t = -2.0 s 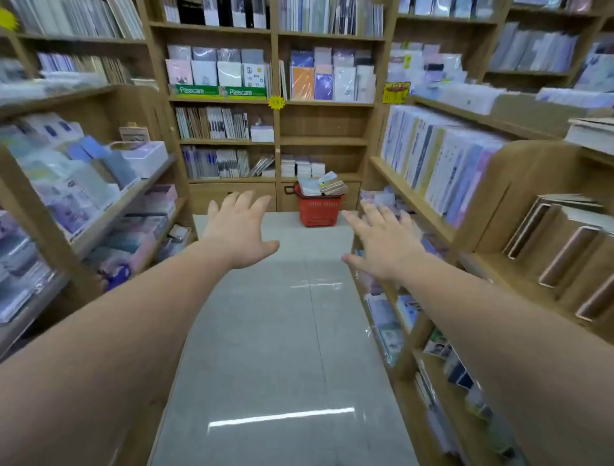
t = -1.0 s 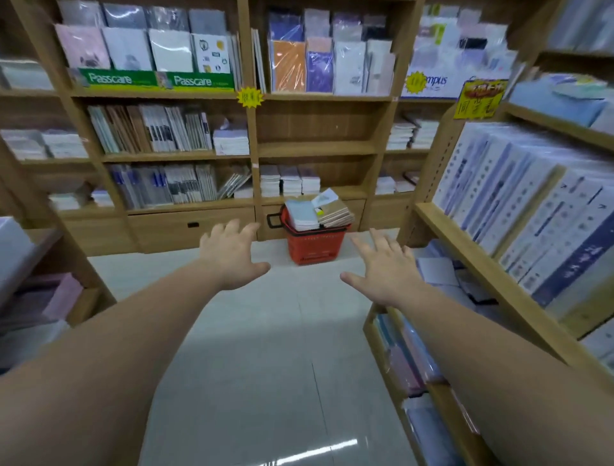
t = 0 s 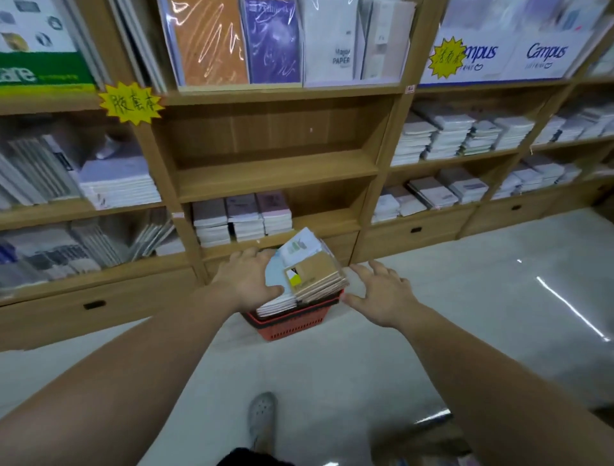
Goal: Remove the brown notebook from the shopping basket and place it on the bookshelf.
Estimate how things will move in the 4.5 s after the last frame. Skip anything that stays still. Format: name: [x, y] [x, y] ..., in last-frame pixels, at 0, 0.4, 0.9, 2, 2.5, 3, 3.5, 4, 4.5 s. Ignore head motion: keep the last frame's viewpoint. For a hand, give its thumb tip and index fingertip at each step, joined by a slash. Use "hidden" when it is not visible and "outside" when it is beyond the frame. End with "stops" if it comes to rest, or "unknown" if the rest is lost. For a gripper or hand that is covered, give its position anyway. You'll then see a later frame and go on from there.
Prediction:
stack of brown notebooks: [315, 275] [315, 275] [315, 275] [315, 275] [311, 274] [315, 279] [323, 282] [320, 287] [320, 286]
left hand: [285, 289]/[273, 249] [294, 216]/[287, 197] [320, 209]/[298, 204] [343, 249]/[332, 267] [314, 272]/[302, 284] [320, 279]/[307, 291] [329, 280]/[317, 294] [326, 286]/[312, 301] [326, 285]/[313, 300]
right hand: [340, 294]/[351, 258] [335, 229]/[341, 214] [357, 195]/[351, 190] [330, 239]/[317, 242] [309, 265]/[295, 265] [314, 270]/[298, 269] [322, 274]/[304, 268] [318, 282]/[300, 273] [322, 280]/[301, 272]

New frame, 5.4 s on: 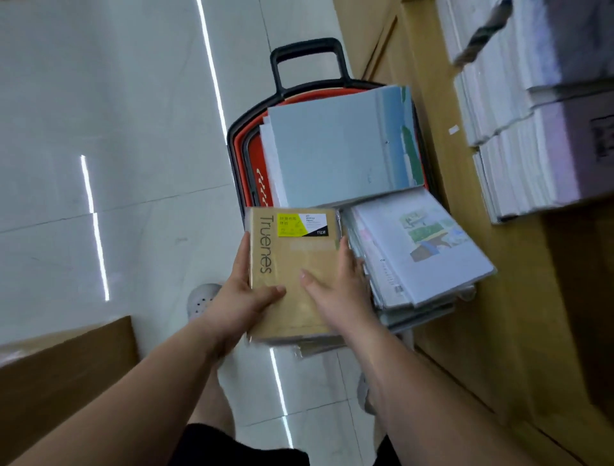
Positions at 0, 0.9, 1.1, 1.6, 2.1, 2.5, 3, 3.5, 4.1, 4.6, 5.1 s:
stack of brown notebooks: [294, 274] [282, 291] [311, 309] [559, 418] [576, 322] [559, 288] [555, 272] [553, 274] [557, 272] [561, 268] [561, 268]
left hand: [279, 289]/[254, 231] [257, 300]/[255, 224] [275, 314]/[288, 211] [550, 402]/[596, 283] [570, 285]/[600, 284] [567, 257]/[560, 265] [516, 247]/[548, 242] [513, 262]/[556, 252] [508, 256]/[561, 249] [423, 256]/[440, 228] [329, 309]/[326, 264]
right hand: [299, 272]/[346, 235] [308, 293]/[341, 269] [363, 316]/[414, 291] [578, 441]/outside [592, 356]/outside [574, 311]/[597, 311] [564, 303]/[586, 302] [564, 302]/[584, 302] [562, 298]/[587, 301] [480, 300]/[522, 279] [363, 338]/[368, 310]

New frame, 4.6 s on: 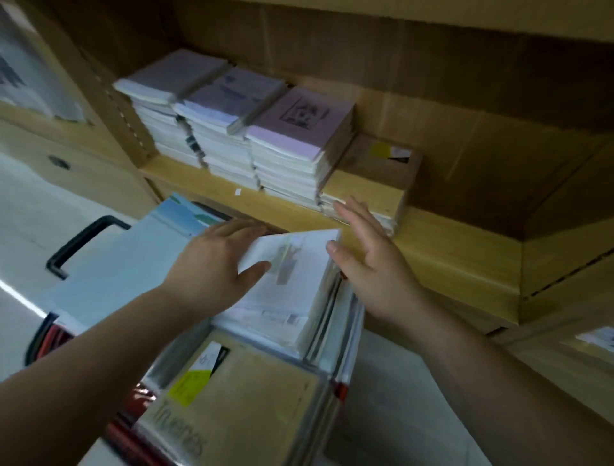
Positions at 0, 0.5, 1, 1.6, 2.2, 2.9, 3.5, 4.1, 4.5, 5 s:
stack of brown notebooks: [235, 404] [235, 404] [238, 425] [225, 418] [209, 457] [176, 261] [384, 163] [384, 161] [376, 153] [378, 154]
left hand: [267, 265]/[263, 237] [243, 411]/[210, 372] outside/[215, 448] outside/[164, 442] outside [111, 361]/[53, 280] [341, 173]/[334, 135] [354, 166]/[345, 148] [359, 218]/[374, 154] [365, 210]/[381, 152]
right hand: [329, 242]/[330, 202] [292, 392]/[268, 359] outside/[279, 403] [282, 444]/[255, 398] [235, 409]/[225, 380] [257, 284]/[246, 194] [415, 180]/[447, 137] [402, 187]/[406, 176] [386, 173]/[387, 175] [366, 219]/[393, 181]

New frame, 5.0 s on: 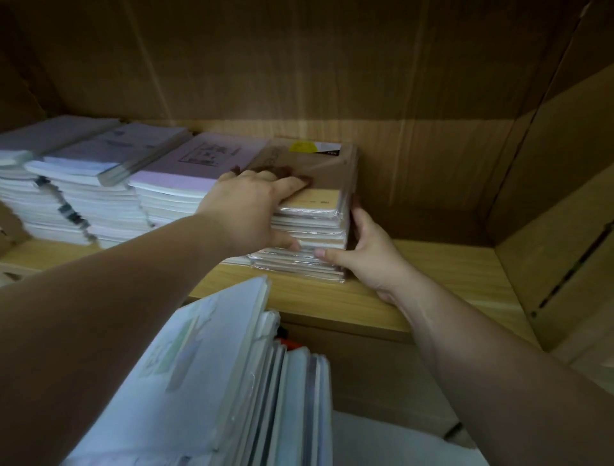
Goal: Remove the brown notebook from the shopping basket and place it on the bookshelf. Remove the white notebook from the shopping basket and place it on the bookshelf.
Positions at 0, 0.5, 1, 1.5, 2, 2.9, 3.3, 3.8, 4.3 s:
stack of white illustrated notebooks: [178, 370] [178, 370] [178, 370] [178, 370] [181, 372] [171, 447] outside [204, 434] [455, 267]
left hand: [304, 245]/[307, 173] [315, 239]/[324, 173] [315, 246]/[327, 176] [310, 236]/[303, 163] [104, 441]/[60, 381] outside/[105, 439] outside/[117, 428] outside/[118, 341] [394, 265]/[362, 190]
right hand: [308, 256]/[331, 206] [318, 239]/[338, 209] [342, 268]/[335, 234] [339, 249]/[350, 211] [221, 310]/[245, 253] [232, 396]/[211, 358] [275, 428]/[240, 392] [298, 455]/[298, 343] [499, 326]/[548, 238]

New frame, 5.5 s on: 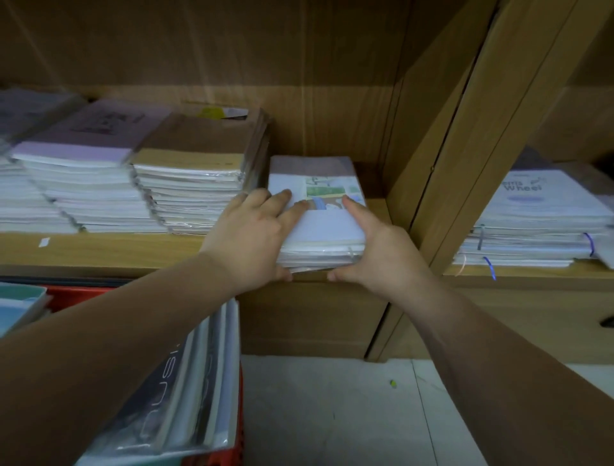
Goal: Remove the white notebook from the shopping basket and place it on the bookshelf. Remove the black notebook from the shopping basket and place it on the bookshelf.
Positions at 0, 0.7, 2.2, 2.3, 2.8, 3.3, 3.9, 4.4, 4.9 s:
stack of white illustrated notebooks: [315, 209] [311, 191] [300, 222] stops
notebook stack with black cover: [168, 394] [168, 394] [147, 374] [139, 385] [136, 393] [147, 392] [181, 190] [320, 144] [301, 152]
left hand: [298, 271]/[307, 191] [279, 237]/[278, 176] [111, 383]/[77, 356] [96, 418]/[52, 395] [113, 410]/[85, 411] [118, 426]/[102, 405] [143, 223]/[57, 139] [294, 145]/[284, 121] [278, 214]/[271, 155]
right hand: [326, 279]/[345, 194] [329, 248]/[345, 186] [167, 314]/[168, 303] [178, 308]/[172, 296] [172, 327]/[180, 309] [169, 314]/[173, 309] [261, 178]/[249, 136] [366, 162]/[371, 136] [337, 152]/[338, 144]

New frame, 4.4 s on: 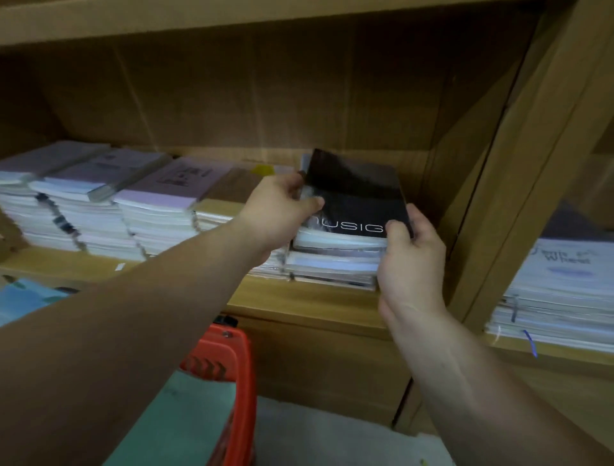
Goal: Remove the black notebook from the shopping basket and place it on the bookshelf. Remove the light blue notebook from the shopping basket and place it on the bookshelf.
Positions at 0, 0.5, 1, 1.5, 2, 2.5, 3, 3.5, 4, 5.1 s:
notebook stack with black cover: [355, 200] [338, 204] [338, 206] [338, 207] [335, 207] [340, 207] stops
stack of light blue notebooks: [27, 300] [27, 300] [27, 300] [27, 300] [27, 300] [27, 300] [27, 300] [27, 300] outside outside
left hand: [325, 205]/[320, 183] [308, 263]/[308, 209] [330, 258]/[335, 198] [304, 263]/[291, 204] [290, 262]/[277, 202] [292, 235]/[286, 200] [293, 228]/[299, 210] [67, 322]/[69, 285] outside outside
right hand: [391, 223]/[399, 199] [367, 210]/[370, 202] [377, 215]/[383, 205] [356, 258]/[379, 223] [353, 255]/[385, 209] [373, 236]/[391, 219] [376, 238]/[392, 216] [136, 311]/[157, 271] outside/[63, 352] outside/[45, 349]

